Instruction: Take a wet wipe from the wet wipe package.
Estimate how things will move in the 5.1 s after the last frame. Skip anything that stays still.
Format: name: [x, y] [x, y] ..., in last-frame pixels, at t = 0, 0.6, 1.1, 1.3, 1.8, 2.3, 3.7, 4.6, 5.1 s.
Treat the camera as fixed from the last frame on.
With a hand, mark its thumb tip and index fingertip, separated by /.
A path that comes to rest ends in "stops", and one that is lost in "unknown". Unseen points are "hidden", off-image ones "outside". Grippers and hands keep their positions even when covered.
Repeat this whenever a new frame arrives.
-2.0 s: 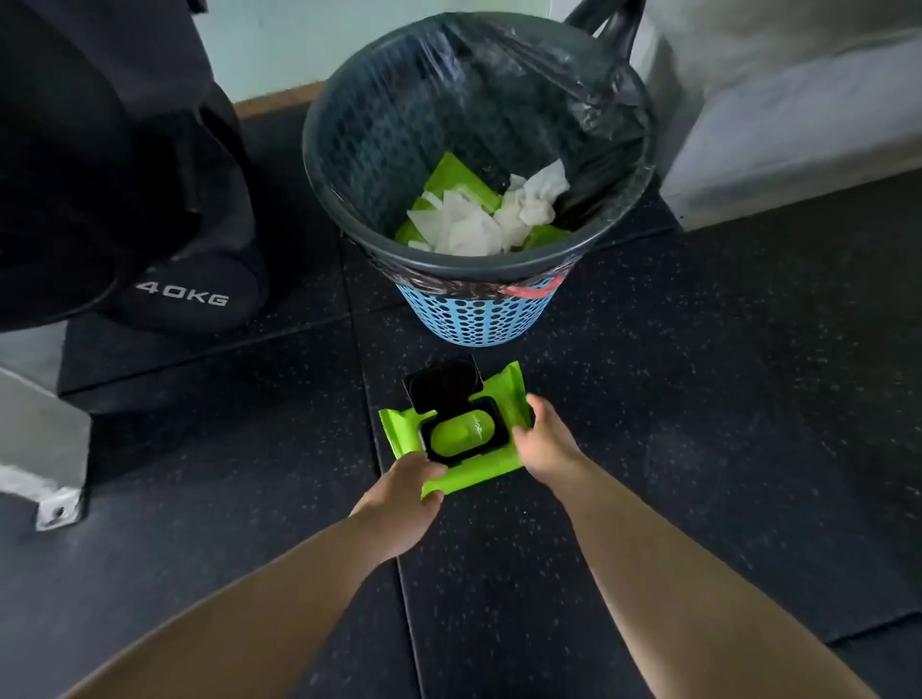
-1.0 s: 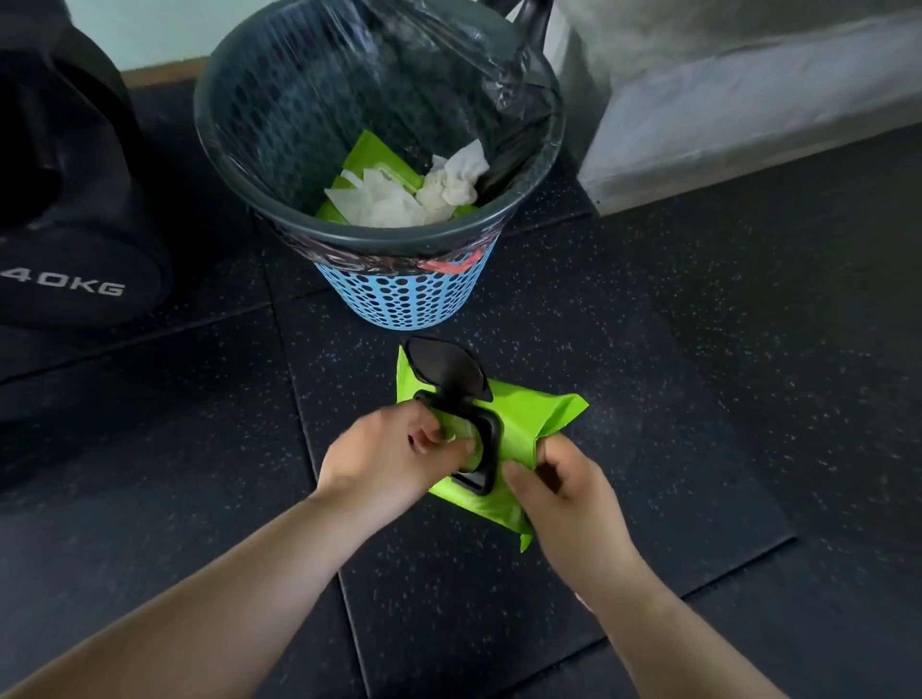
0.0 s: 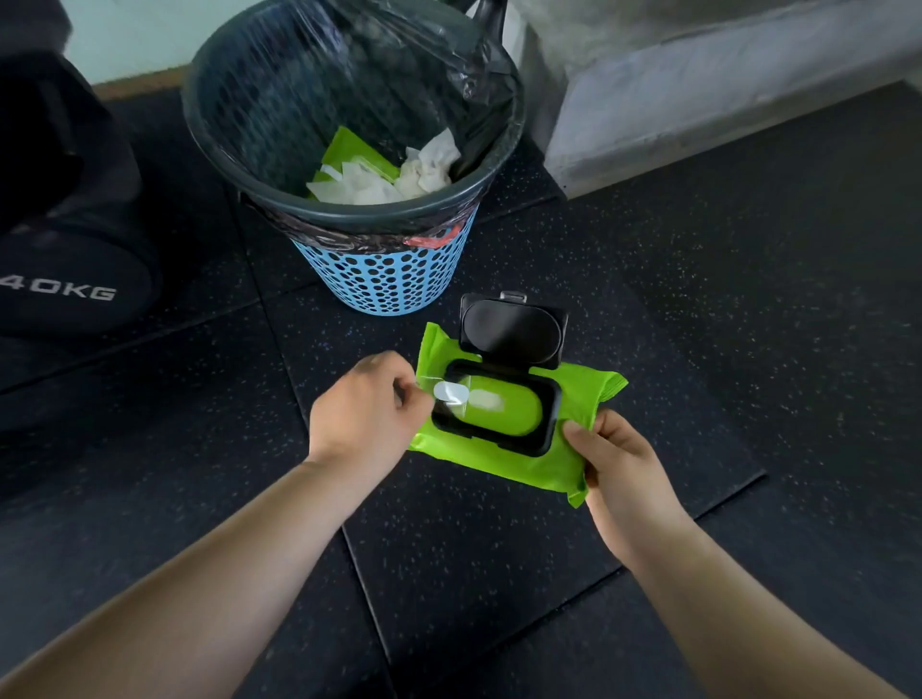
green wet wipe package: [504, 411] [483, 420] [482, 443] [471, 472] [454, 467] [456, 469] [465, 477] [460, 483] [405, 395]
white wet wipe: hidden hidden hidden hidden [449, 465] [454, 472] [475, 476] [470, 467] [497, 379]
left hand: [414, 379]/[412, 388] [422, 387]/[428, 390] [450, 410]/[456, 413] [448, 440]/[451, 442] [432, 461]/[432, 457] [439, 461]/[436, 457] [436, 460]/[432, 462] [424, 461]/[418, 470] [368, 392]/[365, 399]
right hand: [557, 422]/[576, 436] [525, 400]/[524, 376] [489, 425]/[502, 465] [480, 451]/[477, 464] [455, 499]/[454, 505] [470, 466]/[470, 481] [492, 458]/[489, 472] [475, 458]/[475, 471] [539, 358]/[508, 349]

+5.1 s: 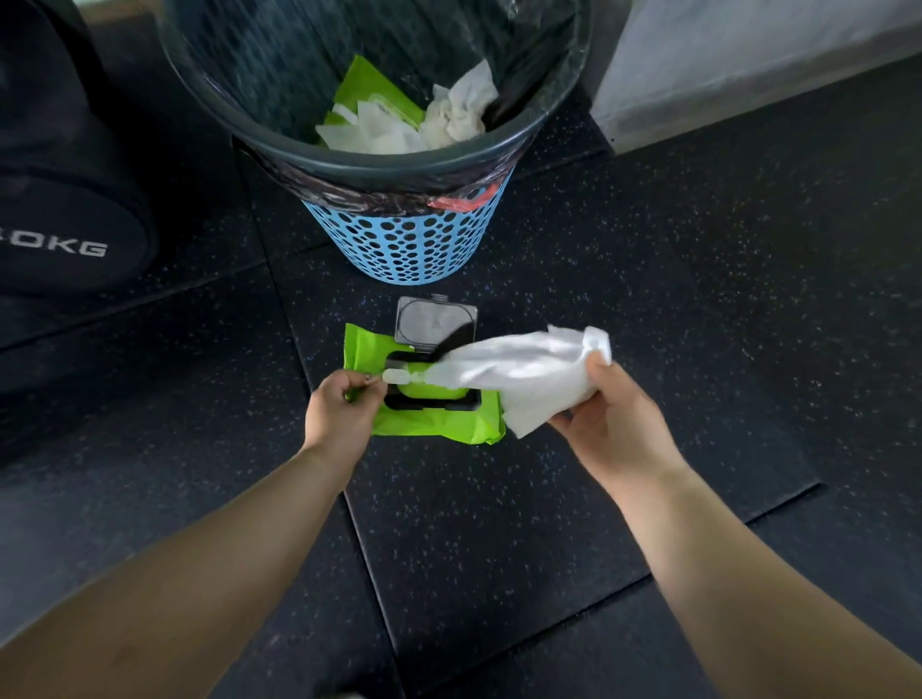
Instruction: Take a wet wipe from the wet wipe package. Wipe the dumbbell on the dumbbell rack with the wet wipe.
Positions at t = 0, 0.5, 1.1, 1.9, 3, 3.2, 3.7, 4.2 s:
green wet wipe package: [424, 386] [417, 396] [434, 370] stops
white wet wipe: [530, 372] [527, 390] [445, 442] [310, 384] [390, 369] hidden hidden hidden
white wet wipe: hidden hidden hidden [472, 364] [436, 371] stops
left hand: [381, 375]/[379, 384] [432, 401]/[425, 384] [438, 388]/[434, 407] [281, 342]/[288, 354] [355, 404]/[298, 286] unknown
right hand: [581, 349]/[545, 337] [564, 358]/[530, 349] [475, 385]/[491, 373] [465, 367]/[467, 340] [459, 339]/[486, 375] unknown

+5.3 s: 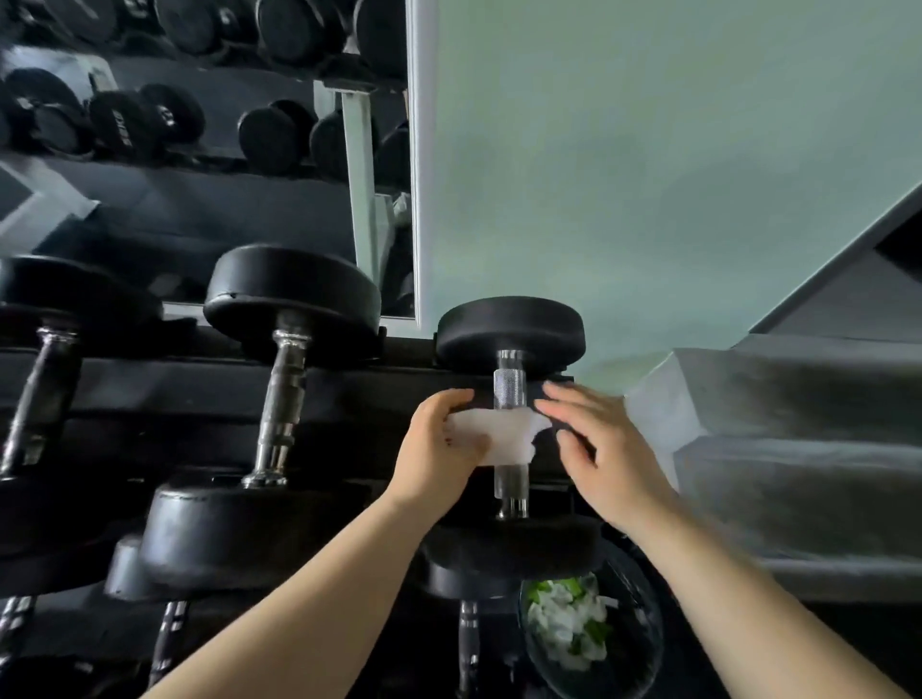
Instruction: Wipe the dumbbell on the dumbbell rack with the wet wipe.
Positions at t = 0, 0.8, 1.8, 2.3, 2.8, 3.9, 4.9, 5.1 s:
white wet wipe: [497, 434] [483, 429] [486, 431] [490, 465] [486, 421] [482, 479] [541, 505] [519, 503]
left hand: [475, 434]/[474, 391] [488, 537]/[487, 490] [490, 538]/[490, 485] [484, 540]/[480, 514] [484, 541]/[474, 511] [483, 543]/[468, 523] [470, 536]/[467, 520] [470, 538]/[467, 520]
right hand: [562, 429]/[536, 403] [502, 422]/[494, 403] [512, 439]/[504, 448] [504, 441]/[494, 455] [497, 415]/[495, 436] [481, 481]/[470, 493] [540, 497]/[527, 497] [522, 492]/[511, 491]

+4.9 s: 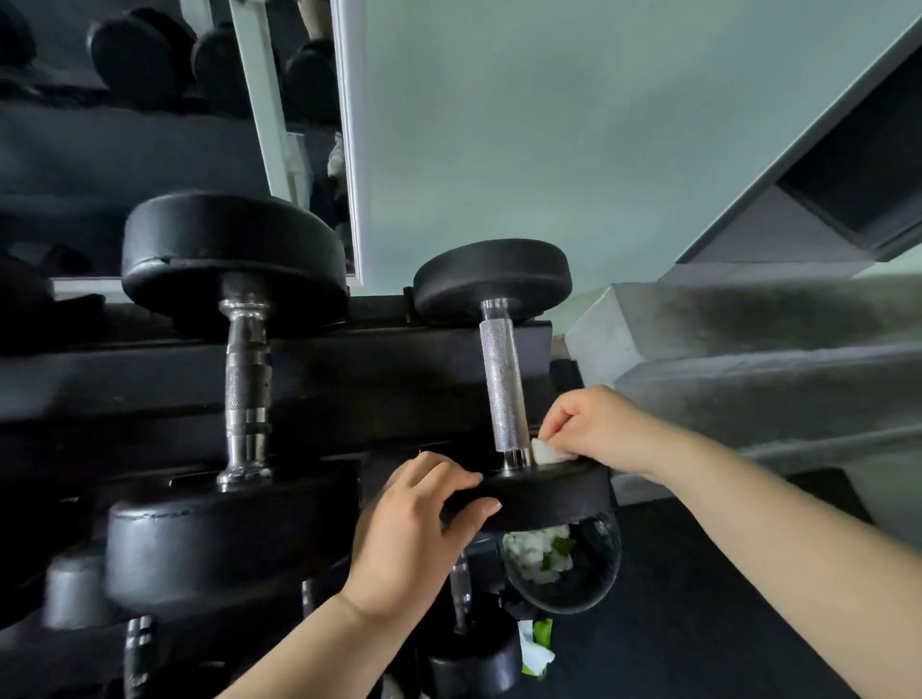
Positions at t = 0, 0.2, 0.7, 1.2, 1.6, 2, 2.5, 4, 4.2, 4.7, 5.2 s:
white wet wipe: [549, 451] [533, 453] [520, 376] [505, 378] [485, 317] [530, 326] [480, 354] [531, 381] [541, 378] [511, 385] [518, 323]
left hand: [496, 495]/[481, 478] [496, 497]/[485, 479] [528, 496]/[500, 478] [528, 493]/[501, 481] [529, 493]/[501, 477] [531, 494]/[501, 475] [527, 493]/[501, 477] [578, 522]/[553, 464] [564, 528]/[554, 453] [542, 526]/[531, 453] [535, 523]/[525, 463]
right hand: [544, 443]/[536, 446] [531, 442]/[526, 443] [515, 358]/[508, 335] [522, 393]/[492, 397] [510, 329]/[493, 334] [552, 314]/[538, 300] [492, 390]/[488, 399] [519, 414]/[532, 404] [541, 392]/[549, 379] [521, 401]/[515, 379] [553, 316]/[515, 306]

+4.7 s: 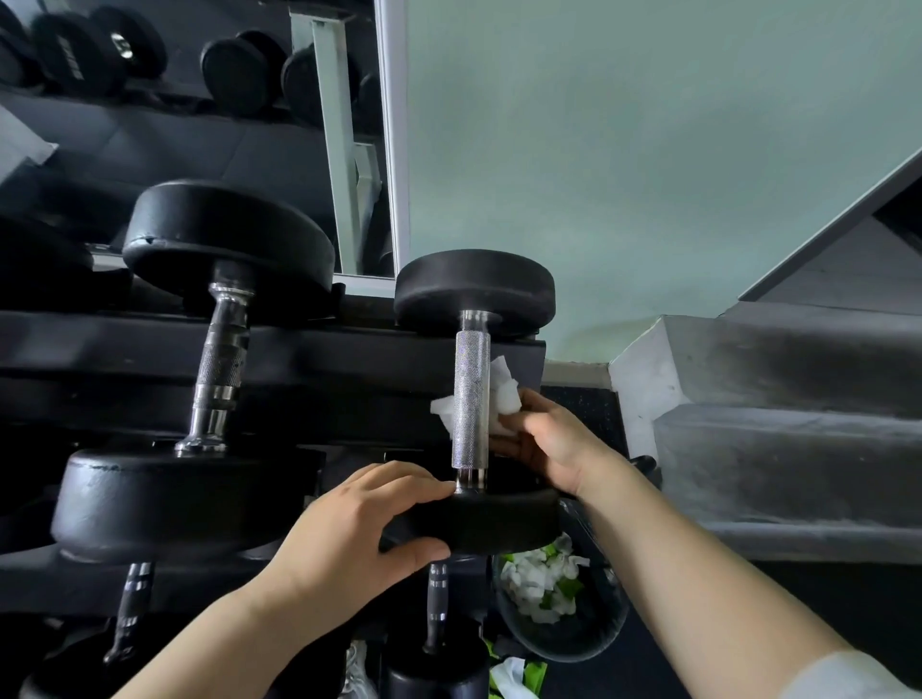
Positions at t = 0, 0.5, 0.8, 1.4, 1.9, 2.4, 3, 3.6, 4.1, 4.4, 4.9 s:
white wet wipe: [483, 402] [477, 336] [442, 400] [456, 432] [460, 404] [491, 475] [458, 355] [475, 474] [474, 421] [432, 421] [231, 399]
left hand: [451, 552]/[464, 474] [446, 547]/[456, 483] [432, 550]/[432, 497] [430, 542]/[430, 482] [433, 547]/[431, 480] [436, 549]/[429, 469] [432, 550]/[426, 476] [434, 553]/[426, 475] [378, 553]/[386, 491] [230, 539]/[239, 504] [81, 517]/[89, 444]
right hand: [494, 420]/[486, 396] [512, 333]/[478, 319] [464, 396]/[447, 407] [481, 418]/[453, 426] [491, 413]/[467, 413] [522, 461]/[479, 481] [493, 364]/[457, 356] [500, 467]/[457, 483] [475, 378]/[448, 392] [436, 412]/[387, 385] [237, 369]/[197, 342]

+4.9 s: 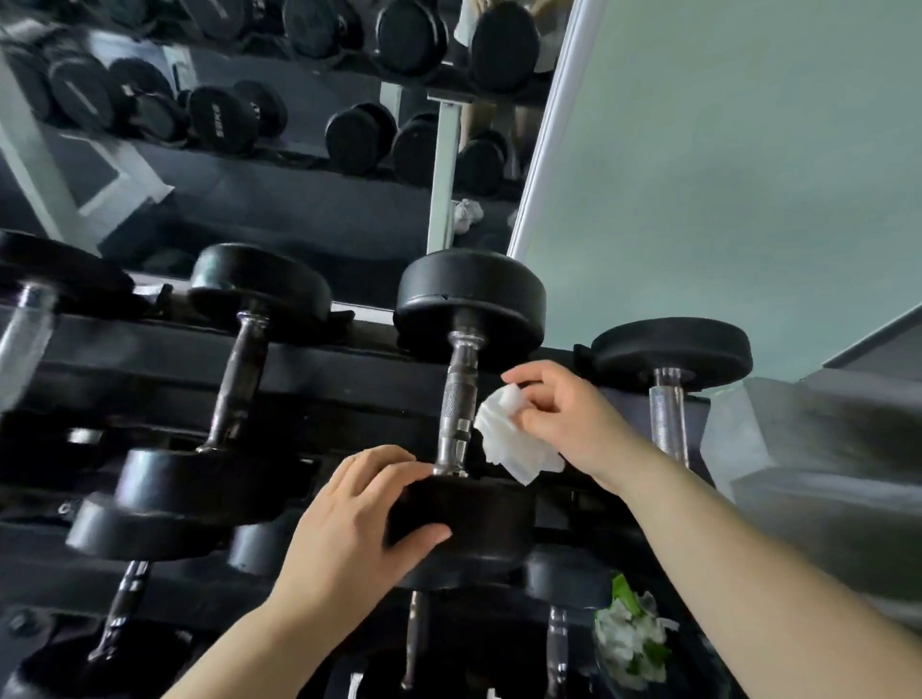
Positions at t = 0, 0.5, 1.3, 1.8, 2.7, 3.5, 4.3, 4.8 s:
white wet wipe: [514, 434] [451, 402] [465, 359] [449, 362] [473, 395] [458, 417] [428, 445] [468, 409]
left hand: [446, 524]/[435, 464] [427, 522]/[415, 462] [428, 525]/[414, 468] stops
right hand: [510, 409]/[495, 384] [461, 398]/[452, 392] [474, 361]/[468, 362] [458, 361]/[459, 375] [472, 393]/[467, 389] [447, 372]/[445, 392] [446, 446]/[449, 453] [468, 388]/[468, 401]

